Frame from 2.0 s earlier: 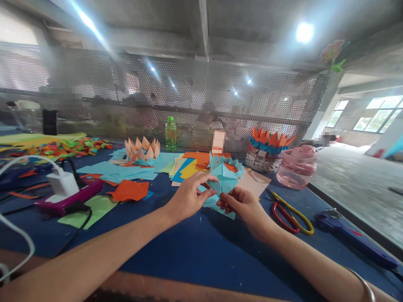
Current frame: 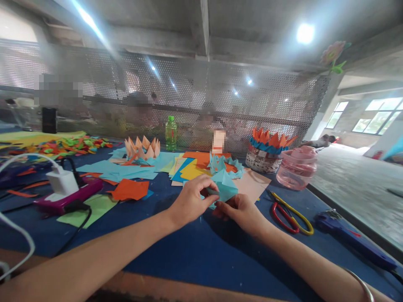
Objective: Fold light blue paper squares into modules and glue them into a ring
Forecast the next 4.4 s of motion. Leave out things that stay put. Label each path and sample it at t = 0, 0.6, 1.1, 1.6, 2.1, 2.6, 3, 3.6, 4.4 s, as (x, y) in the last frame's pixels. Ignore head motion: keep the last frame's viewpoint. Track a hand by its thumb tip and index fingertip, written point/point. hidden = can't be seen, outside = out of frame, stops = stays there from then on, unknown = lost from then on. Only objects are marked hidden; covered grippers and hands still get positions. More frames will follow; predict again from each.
light blue folded paper module: (224, 185) (224, 182) (222, 184) (223, 183) (223, 185) (217, 184) (215, 183) (217, 192) (213, 202)
left hand: (218, 196)/(218, 194) (220, 189)/(215, 196) (219, 190)/(213, 198) (213, 182)/(214, 197) (217, 189)/(210, 193) (222, 198)/(218, 198) (218, 193)/(215, 199) (215, 190)/(209, 180) (203, 204)/(207, 187)
right hand: (215, 202)/(215, 214) (217, 198)/(215, 211) (215, 201)/(214, 213) (218, 199)/(219, 208) (217, 201)/(216, 213) (216, 200)/(218, 210) (225, 191)/(225, 200) (232, 190)/(230, 186) (227, 209)/(220, 214)

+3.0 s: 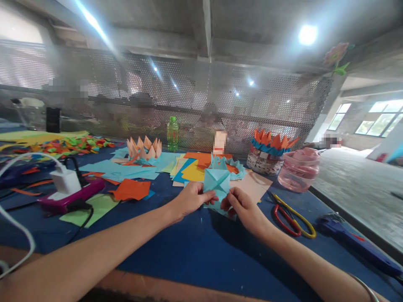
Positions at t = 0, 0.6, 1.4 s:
light blue folded paper module: (217, 184) (218, 193) (214, 204)
left hand: (219, 194)/(217, 200) (216, 191)/(210, 181) (204, 204)/(208, 188)
right hand: (226, 192)/(226, 202) (234, 192)/(232, 187) (228, 210)/(221, 216)

